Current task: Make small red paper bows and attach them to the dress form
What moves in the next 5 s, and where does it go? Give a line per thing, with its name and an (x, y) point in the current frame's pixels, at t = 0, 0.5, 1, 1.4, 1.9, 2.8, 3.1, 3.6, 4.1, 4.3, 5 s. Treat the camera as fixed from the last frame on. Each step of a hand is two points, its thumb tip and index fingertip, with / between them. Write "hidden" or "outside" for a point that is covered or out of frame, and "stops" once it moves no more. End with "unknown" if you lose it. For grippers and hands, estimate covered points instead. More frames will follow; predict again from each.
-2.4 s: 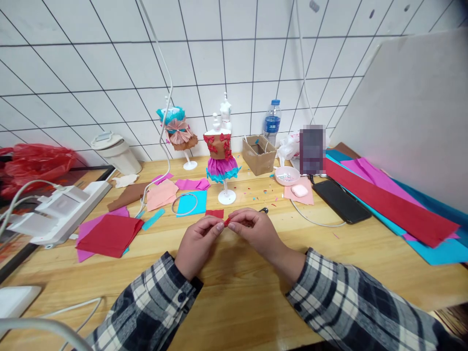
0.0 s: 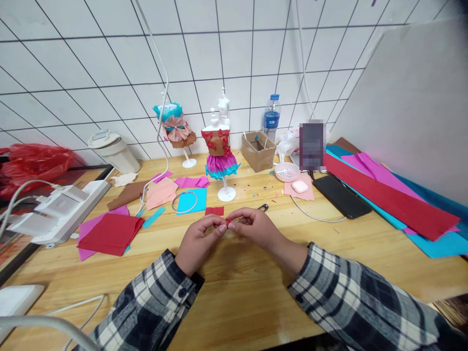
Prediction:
right hand: (227, 225)/(227, 222) (229, 224)/(230, 223) (236, 216)/(231, 218) (236, 218)/(230, 213) (231, 224)/(228, 220) (232, 221)/(231, 224) (228, 224)/(227, 224) (229, 225)/(226, 223) (231, 222)/(230, 224) stops

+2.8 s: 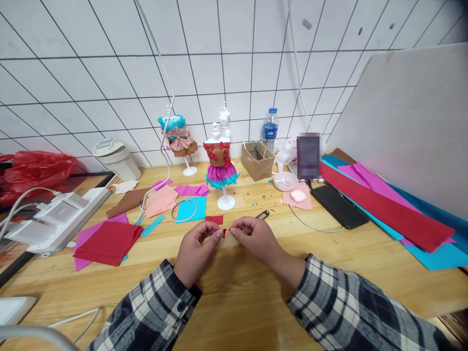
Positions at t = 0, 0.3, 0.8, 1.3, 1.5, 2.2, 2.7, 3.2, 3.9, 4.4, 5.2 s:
left hand: (224, 231)/(220, 234) (224, 233)/(221, 237) (223, 234)/(220, 239) (224, 235)/(224, 232) (226, 236)/(225, 237) (225, 235)/(225, 230) (218, 235)/(226, 234) (226, 233)/(226, 236) (214, 233)/(211, 226) (218, 231)/(217, 231) (216, 230)/(215, 235)
right hand: (231, 231)/(230, 233) (228, 234)/(226, 234) (228, 235)/(226, 232) (231, 232)/(229, 233) (231, 233)/(229, 233) (231, 231)/(231, 231) (227, 237)/(227, 238) (230, 232)/(230, 232) (238, 226)/(233, 225) (222, 232)/(221, 232) (226, 231)/(222, 226)

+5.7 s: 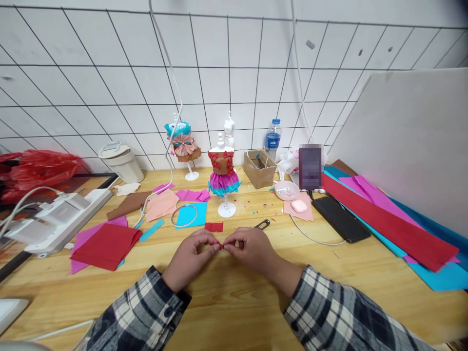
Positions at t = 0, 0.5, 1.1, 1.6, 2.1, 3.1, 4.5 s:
small red paper bow: (222, 247) (222, 237) (224, 241) (223, 241) (224, 242) (224, 255) (223, 242)
left hand: (220, 245)/(219, 251) (226, 246)/(228, 250) (224, 245)/(224, 250) (227, 247)/(224, 250) (223, 245)/(220, 250) (222, 255)/(227, 256) (224, 240)/(223, 242)
right hand: (226, 247)/(223, 248) (230, 240)/(227, 240) (230, 242)/(228, 244) (229, 248)/(228, 248) (224, 248)/(226, 248) (224, 258)/(229, 261) (225, 241)/(227, 244)

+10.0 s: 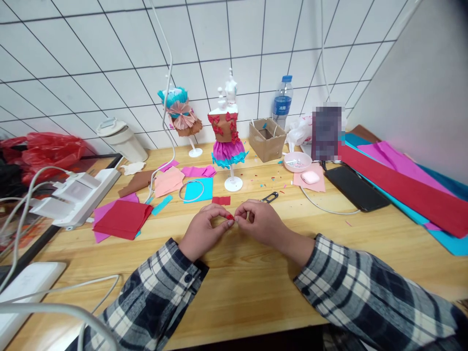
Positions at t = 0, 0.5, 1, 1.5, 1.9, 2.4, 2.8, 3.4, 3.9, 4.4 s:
small red paper bow: (231, 218) (230, 220) (233, 218) (233, 218) (233, 217) (233, 213) (229, 218) (241, 214) (244, 221) (244, 221)
left hand: (233, 221)/(232, 220) (234, 224)/(234, 223) (235, 221)/(235, 222) (232, 216)/(231, 218) (232, 217)/(233, 219) (235, 219)/(234, 214) (232, 221)/(231, 223) (204, 207)/(206, 203) (190, 201)/(190, 202) (189, 192)/(188, 192)
right hand: (238, 219)/(238, 220) (235, 219)/(233, 215) (237, 218)/(238, 219) (236, 216)/(235, 213) (236, 217)/(237, 218) (236, 213)/(237, 215) (234, 217)/(232, 213) (246, 214)/(244, 218) (261, 215)/(249, 209) (269, 203)/(259, 197)

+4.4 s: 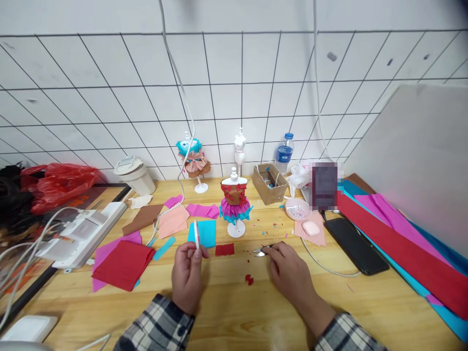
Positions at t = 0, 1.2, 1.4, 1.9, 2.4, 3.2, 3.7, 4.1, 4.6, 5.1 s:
thin white tape roll: (197, 237) (222, 240) (221, 242) (230, 248) (225, 257) (230, 259) (231, 260) (230, 258) (230, 256) (227, 255)
left hand: (199, 250)/(198, 248) (222, 253)/(224, 243) (225, 255)/(224, 244) (235, 264)/(227, 239) (237, 267)/(242, 261) (243, 272)/(249, 260) (245, 273)/(251, 266) (244, 270)/(249, 257) (243, 267)/(246, 254) (240, 265)/(242, 251)
right hand: (274, 259)/(264, 251) (281, 182)/(272, 172) (274, 205)/(266, 191) (249, 262)/(239, 251) (246, 270)/(241, 259) (247, 266)/(247, 265) (248, 267)/(247, 270) (249, 264)/(242, 258) (248, 266)/(247, 265) (243, 265)/(242, 263)

